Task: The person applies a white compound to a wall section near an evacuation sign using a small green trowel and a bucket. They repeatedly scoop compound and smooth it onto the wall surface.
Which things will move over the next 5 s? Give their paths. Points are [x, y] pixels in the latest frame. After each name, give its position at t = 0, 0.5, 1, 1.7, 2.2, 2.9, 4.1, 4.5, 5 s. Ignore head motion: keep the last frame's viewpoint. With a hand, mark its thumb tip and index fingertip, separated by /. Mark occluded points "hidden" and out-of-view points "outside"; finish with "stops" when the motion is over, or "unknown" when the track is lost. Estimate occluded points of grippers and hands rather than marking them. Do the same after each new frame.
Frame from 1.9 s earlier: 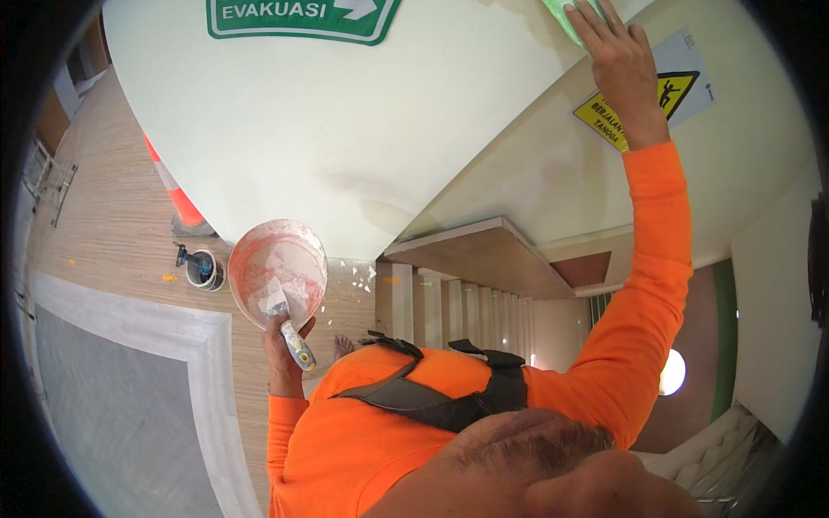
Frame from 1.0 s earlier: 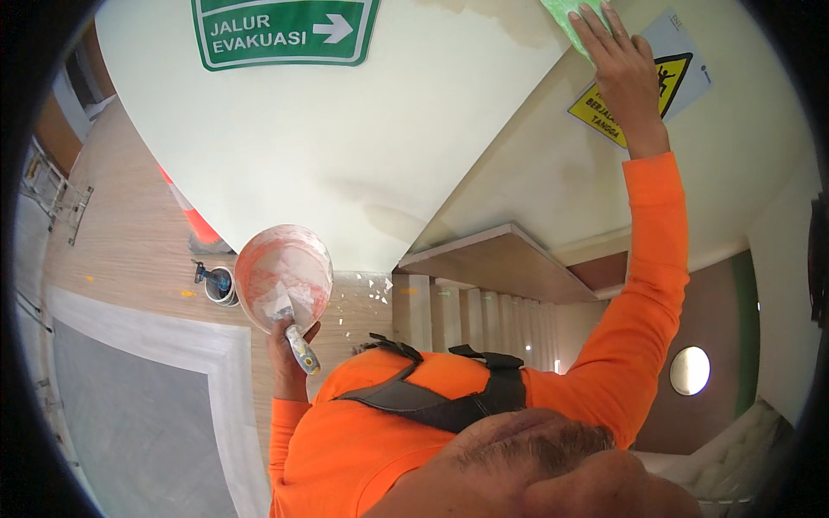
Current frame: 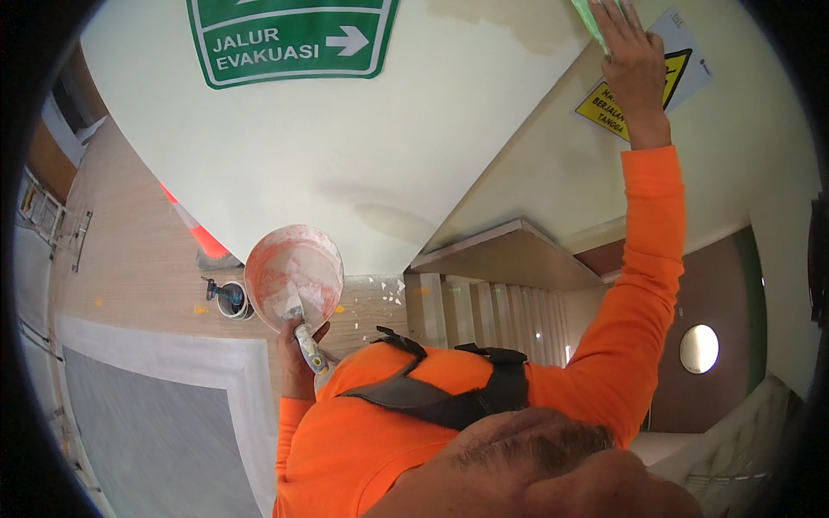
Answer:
pink bucket of white compound: [294, 277] [232, 249] [222, 234] [298, 202] [337, 187] [252, 179] [221, 187] [225, 189] [232, 187]
flat green plastic trowel: [592, 18] [541, 48] outside [596, 30] [594, 35] outside outside outside outside
putty knife with gray and yellow handle: [303, 332] [229, 301] [214, 282] [283, 256] [312, 237] [225, 218] [194, 225] [198, 226] [203, 225]
left hand: [294, 318]/[300, 307] [222, 285]/[233, 277] [210, 267]/[221, 261] [280, 237]/[285, 229] [315, 220]/[320, 211] [226, 204]/[237, 200] [195, 211]/[207, 204] [198, 213]/[210, 206] [204, 211]/[216, 202]
right hand: [622, 40]/[601, 1] [539, 70]/[548, 57] outside [596, 40]/[609, 40] [593, 44]/[599, 43] outside outside outside outside

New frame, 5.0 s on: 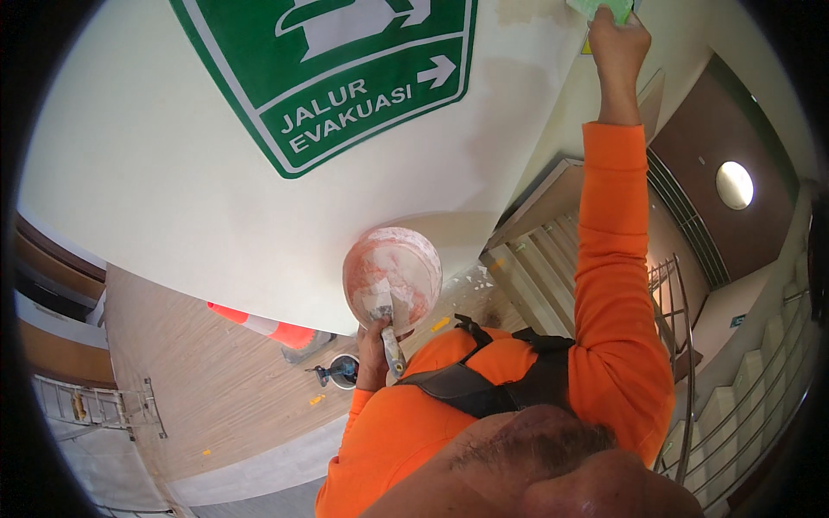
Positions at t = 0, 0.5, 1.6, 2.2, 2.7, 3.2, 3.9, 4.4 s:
pink bucket of white compound: [392, 278] [403, 271] [472, 229] [489, 226] [508, 230] [506, 219] [494, 228] [491, 231]
flat green plastic trowel: [601, 8] [595, 47] [537, 231] [566, 166] [614, 123] [609, 126] [552, 236] [542, 243]
putty knife with gray and yellow handle: [387, 332] [397, 324] [474, 279] [488, 273] [506, 280] [505, 273] [496, 279] [494, 279]
left hand: [384, 319]/[378, 302] [393, 311]/[391, 298] [471, 263]/[457, 250] [488, 260]/[476, 247] [508, 265]/[496, 254] [505, 257]/[490, 245] [492, 260]/[478, 250] [489, 262]/[475, 253]
right hand: [609, 9]/[605, 4] [605, 60]/[605, 49] [554, 234]/[538, 227] [585, 176]/[578, 166] [640, 135]/[621, 120] [624, 140]/[616, 130] [574, 236]/[553, 229] [560, 242]/[545, 235]

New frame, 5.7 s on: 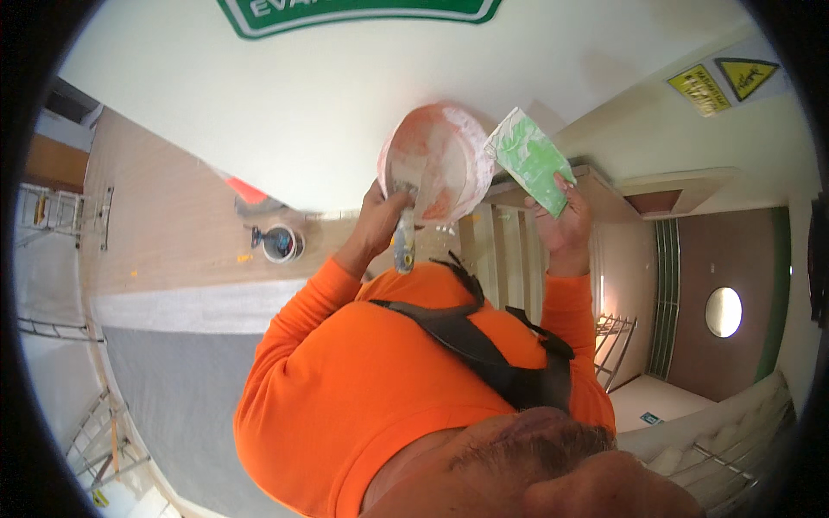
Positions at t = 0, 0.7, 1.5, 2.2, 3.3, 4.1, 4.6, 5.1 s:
pink bucket of white compound: [437, 163] [429, 168] [405, 174] [395, 177] [396, 169] stops
flat green plastic trowel: [531, 161] [648, 124] outside hidden hidden hidden hidden hidden
putty knife with gray and yellow handle: [405, 218] [393, 216] [377, 225] [369, 227] [372, 219] stops
left hand: [409, 197]/[407, 179] [396, 200]/[400, 184] [379, 211]/[381, 193] [370, 213]/[373, 195] [374, 203]/[375, 186] stops
right hand: [559, 175]/[549, 161] [672, 156]/[649, 104] unknown

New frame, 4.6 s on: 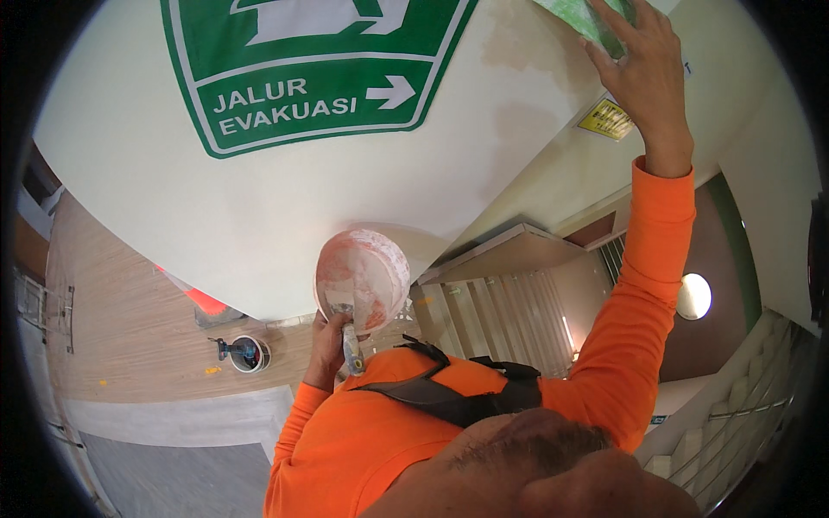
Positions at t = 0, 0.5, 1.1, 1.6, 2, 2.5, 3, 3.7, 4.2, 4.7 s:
flat green plastic trowel: [584, 18] [598, 26] [592, 24] [597, 29] [612, 33] [593, 32] [582, 23] [590, 28] [603, 27] [619, 33]
right hand: [600, 47]/[598, 2] [608, 58]/[612, 18] [599, 45]/[602, 3] [607, 53]/[611, 11] [623, 68]/[632, 29] [606, 51]/[612, 14] [585, 36]/outside [600, 51]/[612, 15] [608, 48]/[621, 15] [618, 49]/[631, 14]

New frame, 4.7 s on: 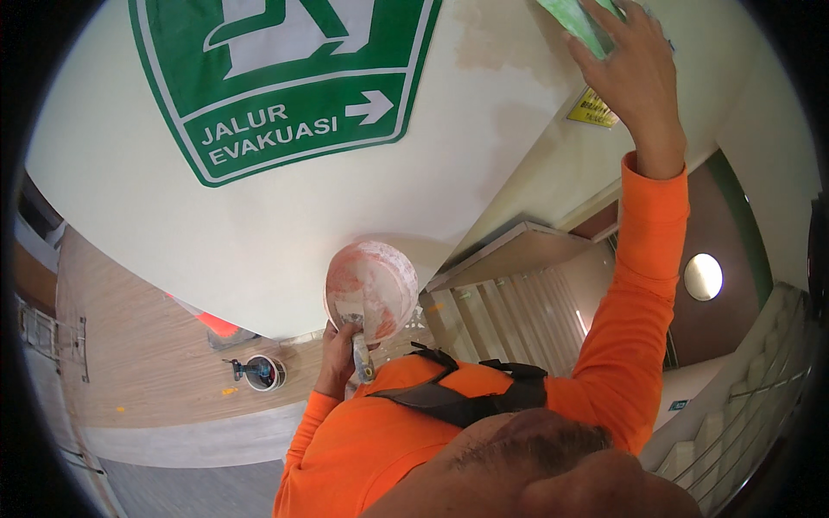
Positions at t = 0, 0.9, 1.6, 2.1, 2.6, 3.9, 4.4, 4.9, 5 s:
flat green plastic trowel: [578, 19] [563, 16] [584, 31] [605, 22] [611, 29] [570, 41] [595, 46] [591, 38] [589, 42]
right hand: [579, 37]/outside [563, 31]/outside [587, 56]/[602, 25] [602, 38]/[625, 22] [601, 49]/[622, 31] [542, 54]/[578, 36] [573, 53]/[603, 42] [581, 47]/[606, 35] [574, 51]/[599, 37]

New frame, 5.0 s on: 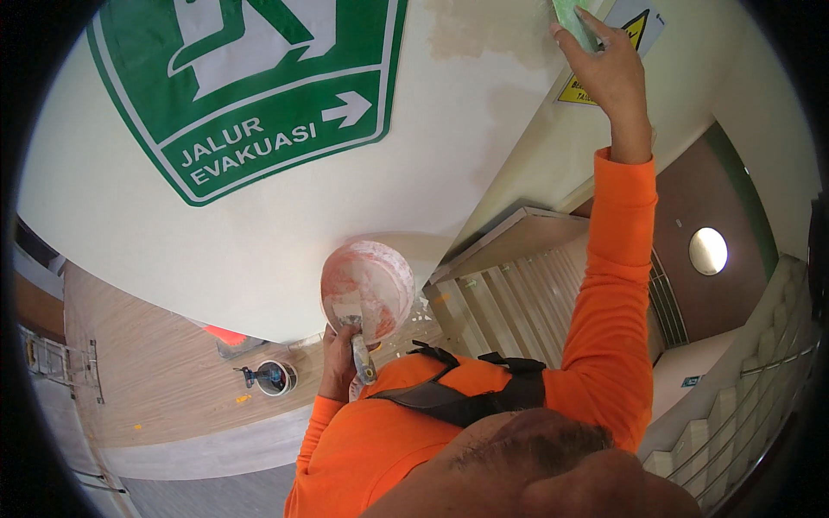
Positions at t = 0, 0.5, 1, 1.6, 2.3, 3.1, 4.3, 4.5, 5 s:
pink bucket of white compound: [367, 291] [370, 294] [368, 295] [356, 296] [350, 298] [352, 299] [334, 302] stops
flat green plastic trowel: [574, 22] [582, 39] [561, 33] [554, 6] [550, 16] [532, 47] [449, 32] outside [483, 7]
putty knife with gray and yellow handle: [356, 339] [358, 340] [358, 341] [344, 344] [340, 345] [344, 346] [324, 349] stops
left hand: [355, 328]/[349, 310] [357, 330]/[352, 311] [355, 331]/[351, 312] [341, 332]/[339, 315] [336, 334]/[334, 314] [340, 334]/[337, 316] [320, 336]/[320, 321] [323, 337]/[322, 320] [326, 340]/[324, 323]
right hand: [558, 34]/[585, 16] [565, 58]/[592, 36] [550, 54]/[576, 35] [540, 19]/[568, 8] [531, 34]/[562, 17] [517, 69]/[546, 41] [427, 62]/[472, 15] outside [457, 30]/outside

